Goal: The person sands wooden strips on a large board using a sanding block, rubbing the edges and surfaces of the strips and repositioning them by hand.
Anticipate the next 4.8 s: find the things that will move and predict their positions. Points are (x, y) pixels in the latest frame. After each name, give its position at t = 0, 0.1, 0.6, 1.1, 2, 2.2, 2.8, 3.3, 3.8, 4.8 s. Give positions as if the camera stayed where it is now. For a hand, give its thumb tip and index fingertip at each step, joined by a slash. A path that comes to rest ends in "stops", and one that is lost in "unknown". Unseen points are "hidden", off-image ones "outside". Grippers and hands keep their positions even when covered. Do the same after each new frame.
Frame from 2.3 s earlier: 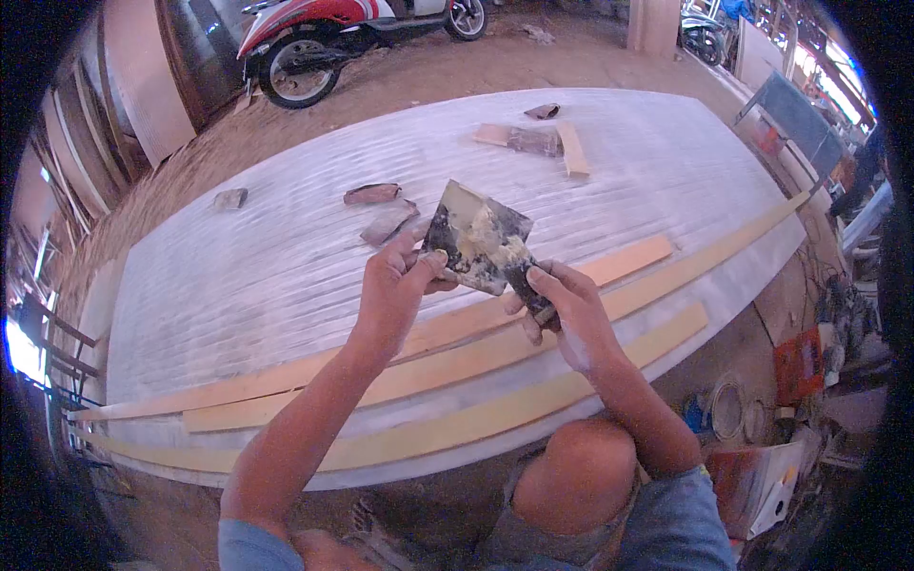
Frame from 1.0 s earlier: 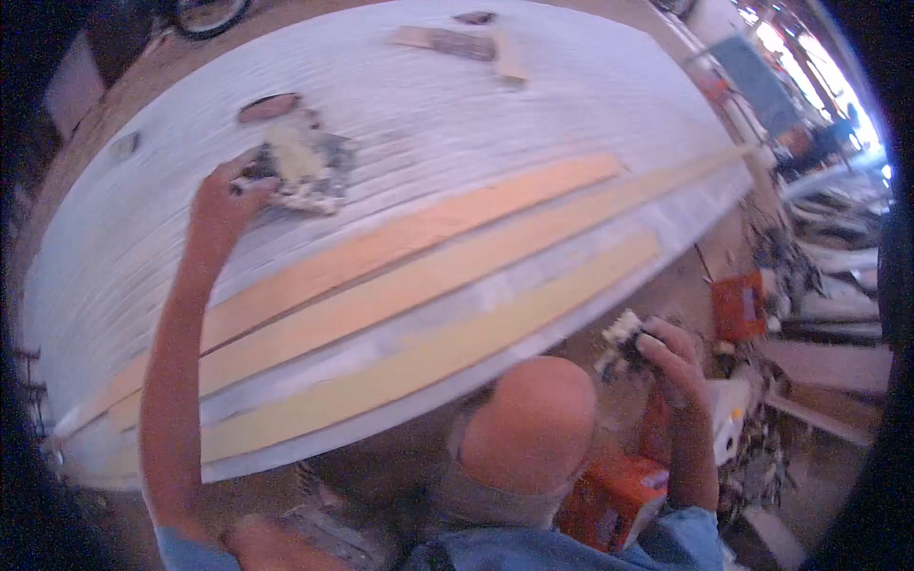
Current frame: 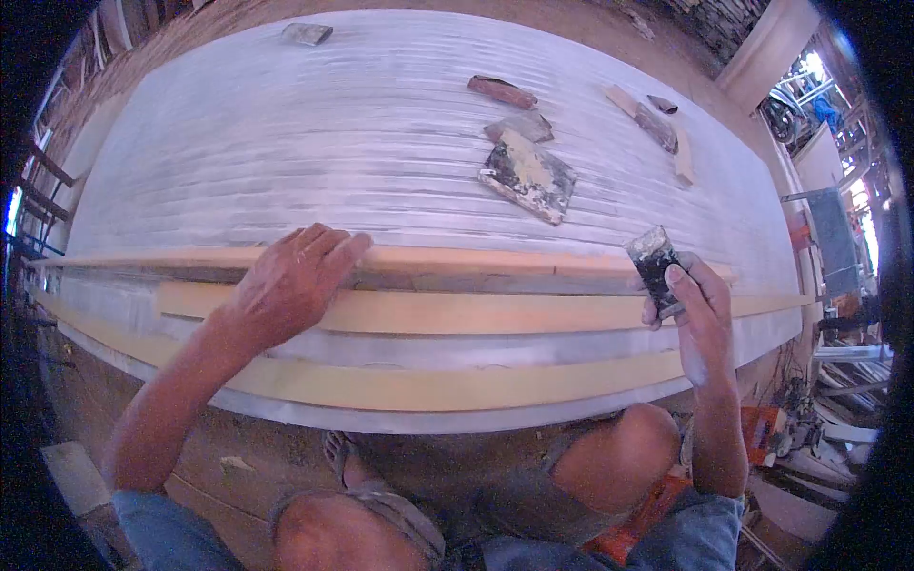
small black putty scraper: (657, 268) (659, 266) (591, 246) (603, 255) (584, 247) (594, 233) (584, 240) (618, 251) (657, 343) (634, 375)
long wooden strip, orange and yellow faces: (364, 261) (370, 256) (394, 250) (402, 252) (400, 252) (403, 251) (404, 251) (339, 258) (276, 263) (519, 273)
left hand: (344, 284)/(358, 244) (340, 272)/(353, 236) (351, 268)/(361, 244) (349, 267)/(361, 241) (355, 270)/(361, 242) (355, 267)/(359, 241) (353, 266)/(360, 240) (323, 286)/(341, 249) (389, 293)/(392, 266) (365, 285)/(394, 247)
right hand: (674, 264)/(650, 265) (678, 261)/(653, 261) (608, 279)/(577, 251) (625, 283)/(593, 257) (597, 276)/(568, 252) (605, 265)/(578, 239) (606, 274)/(575, 251) (626, 291)/(605, 253) (662, 353)/(653, 307) (637, 401)/(648, 360)

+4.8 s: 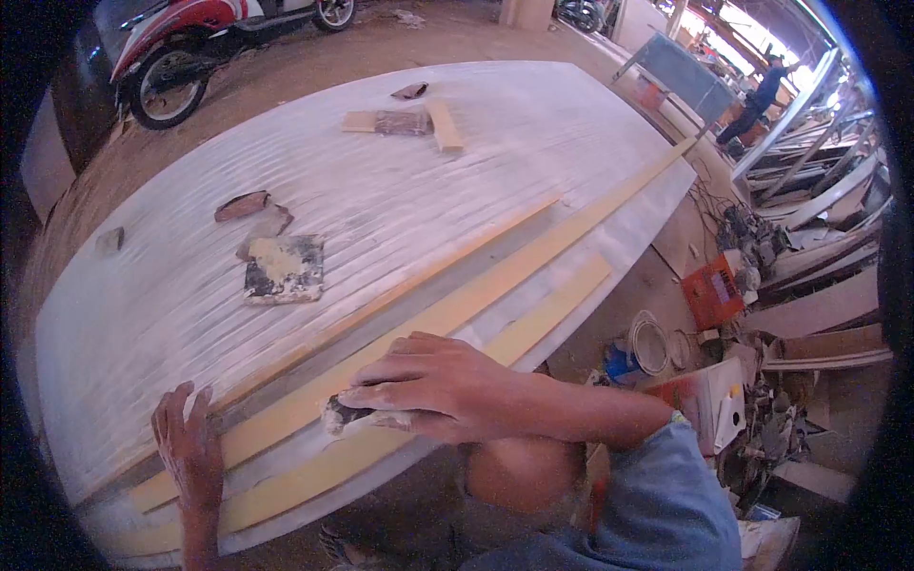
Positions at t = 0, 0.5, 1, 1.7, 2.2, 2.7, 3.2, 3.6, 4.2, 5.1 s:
small black putty scraper: (350, 411) (351, 406) (356, 408) (358, 400) (496, 307) (419, 381) (446, 364) (469, 343) (439, 362) (386, 552)
long yellow-orange wooden strip: (436, 320) (436, 320) (491, 282) (403, 345) stops
long pale yellow wooden strip: (343, 458) (343, 458) (343, 458) (343, 460) (344, 474) (321, 469) (244, 498) (244, 503) (224, 514) (347, 455)
left hand: (206, 427)/(199, 396) (253, 467)/(244, 429) (228, 440)/(232, 417) (281, 504)/(272, 475) (292, 523)/(277, 492) (275, 504)/(265, 483) (313, 486)/(302, 450) (389, 548)/(411, 528) (288, 509)/(272, 487) (263, 515)/(249, 498)
right hand: (388, 425)/(345, 396) (393, 420)/(354, 395) (395, 420)/(361, 396) (395, 413)/(363, 388) (508, 325)/(489, 298) (456, 396)/(416, 370) (462, 376)/(446, 349) (487, 350)/(475, 323) (443, 369)/(434, 353) (429, 560)/(380, 538)

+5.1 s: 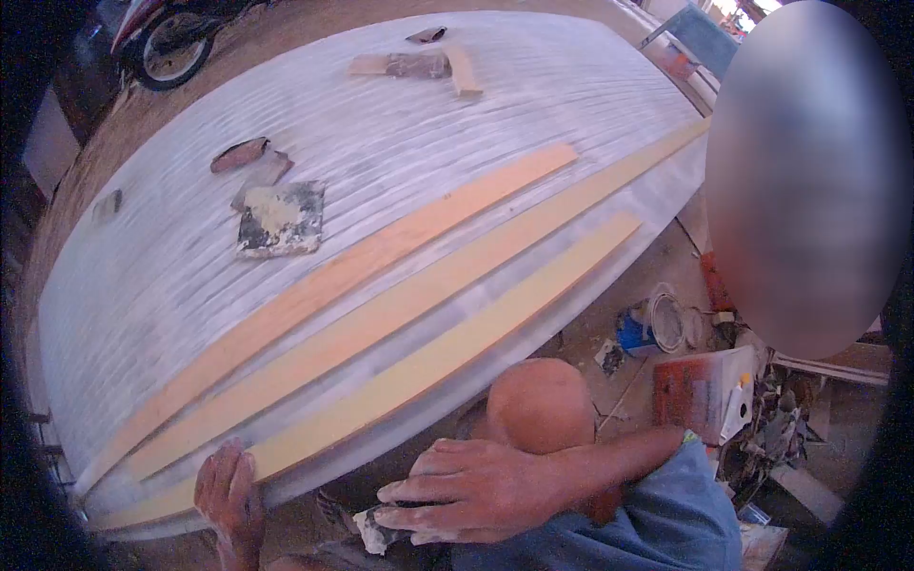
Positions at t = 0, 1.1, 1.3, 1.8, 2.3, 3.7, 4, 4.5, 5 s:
small black putty scraper: (383, 527) (386, 391) (384, 396) (378, 400) (381, 400) (313, 438) (350, 382) (364, 470) (360, 479)
long pale yellow wooden strip: (350, 411) (333, 445) (335, 444) (342, 440) (349, 439) (311, 431) (302, 417) (354, 424) (360, 424)
left hand: (258, 475)/(242, 458) (268, 483)/(258, 463) (267, 481)/(259, 458) (271, 477)/(262, 459) (272, 477)/(264, 460) (278, 490)/(268, 465) (287, 489)/(272, 456) (242, 494)/(227, 478) (229, 498)/(212, 486)
right hand: (428, 537)/(377, 512) (427, 405)/(372, 401) (421, 408)/(371, 408) (422, 425)/(363, 415) (426, 434)/(370, 415) (345, 454)/(311, 452) (380, 406)/(347, 396) (411, 482)/(360, 464) (416, 481)/(363, 468)

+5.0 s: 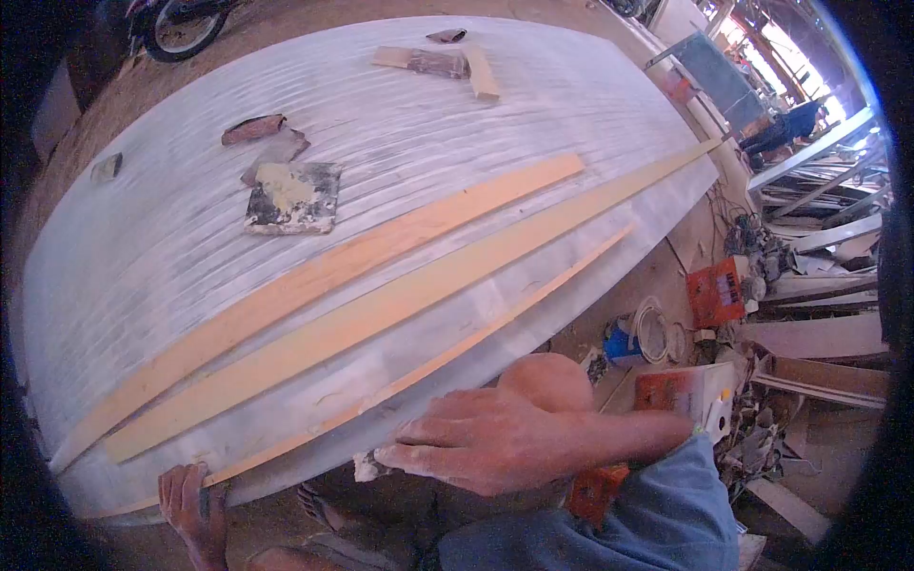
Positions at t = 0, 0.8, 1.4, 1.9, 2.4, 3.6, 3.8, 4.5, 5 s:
small black putty scraper: (378, 461) (373, 471) (373, 472) (384, 467) (377, 464) (182, 416) (175, 412) (167, 416) (165, 420)
long yellow-orange wooden strip: (414, 291) (414, 291) (399, 290) (352, 330) (343, 332) (272, 355) (256, 358) (239, 374) (235, 378)
long pale yellow wooden strip: (343, 417) (287, 434) stops
left hand: (216, 485)/(199, 471) (216, 424)/(199, 381) (189, 416)/(186, 382) (177, 415)/(166, 380) (151, 424)/(142, 405) (133, 464)/(112, 439) stops
right hand: (436, 464)/(385, 448) (437, 478)/(378, 458) (435, 483)/(376, 469) (435, 476)/(384, 470) (423, 472)/(375, 464) (218, 432)/(175, 429) (208, 432)/(171, 425) (196, 429)/(167, 427) (189, 436)/(169, 430)

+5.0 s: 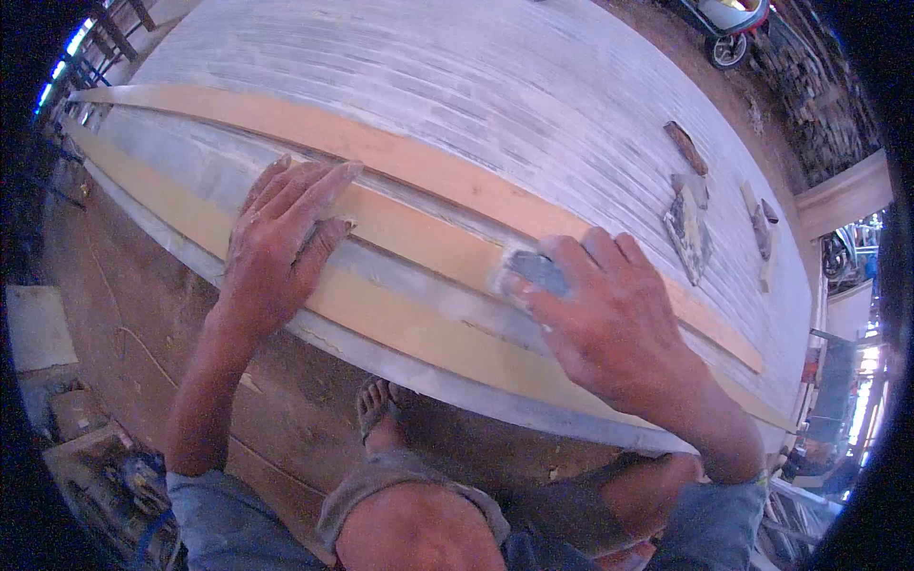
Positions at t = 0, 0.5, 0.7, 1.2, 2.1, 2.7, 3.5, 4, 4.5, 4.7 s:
small black putty scraper: (533, 273) (680, 341) (683, 347) (701, 353) (647, 367) (671, 389) stops
long wooden strip, orange and yellow faces: (436, 168) (436, 168) (451, 172) (487, 184) (552, 220) (580, 241) (437, 177) (450, 152) (462, 146) (472, 155)
long yellow-orange wooden strip: (507, 271) (587, 328) stops
left hand: (335, 220)/(347, 162) (376, 195)/(394, 129) (390, 187)/(407, 132) (407, 175)/(422, 136) (418, 142)/(428, 121) (570, 358)/(599, 276) (415, 238)/(428, 173) (454, 172)/(466, 142) (475, 156)/(474, 138) (466, 164)/(471, 145)
right hand: (556, 321)/(530, 287) (688, 367)/(683, 337) (690, 376)/(689, 346) (702, 379)/(707, 346) (654, 400)/(656, 362) (679, 418)/(684, 389) (673, 410)/(669, 391) (664, 417)/(661, 399) (672, 413)/(668, 397) (662, 424)/(663, 385)

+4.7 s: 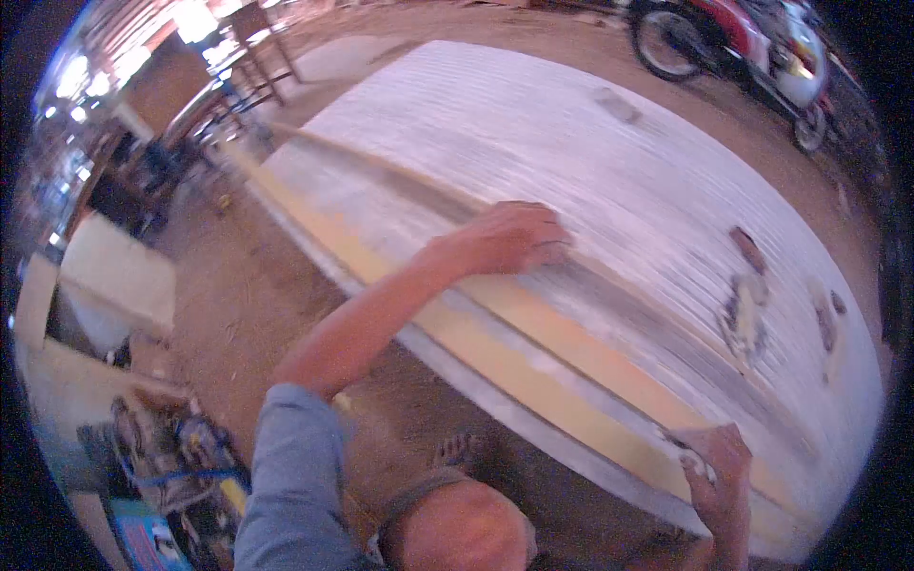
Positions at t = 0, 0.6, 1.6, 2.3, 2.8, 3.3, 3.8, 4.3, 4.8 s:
small black putty scraper: (685, 445) (624, 459) (640, 459) (645, 456) (644, 453) (635, 453) (646, 451) (736, 424) (604, 467)
long wooden strip, orange and yellow faces: (557, 248) (616, 311) (541, 256) (553, 270) stops
long yellow-orange wooden strip: (621, 371) (621, 371) (621, 371) (611, 377) (615, 380) (604, 390) stops
long pale yellow wooden strip: (478, 340) (478, 340) (478, 340) (478, 340) (478, 340) (454, 366) (466, 355) (480, 370) (543, 422)
left hand: (549, 253)/(555, 240) (495, 254)/(512, 241) (733, 367)/(742, 344) (411, 289)/(431, 258) (414, 289)/(429, 268) (312, 298)/(325, 253) (411, 345)/(431, 323) (413, 349)/(424, 328) (400, 350)/(399, 328)
right hand: (677, 476)/(678, 435) (633, 482)/(632, 446) (641, 483)/(636, 459) (656, 485)/(649, 448) (656, 484)/(651, 447) (644, 475)/(640, 453) (659, 480)/(656, 454) (728, 441)/(732, 414) (623, 501)/(621, 460)

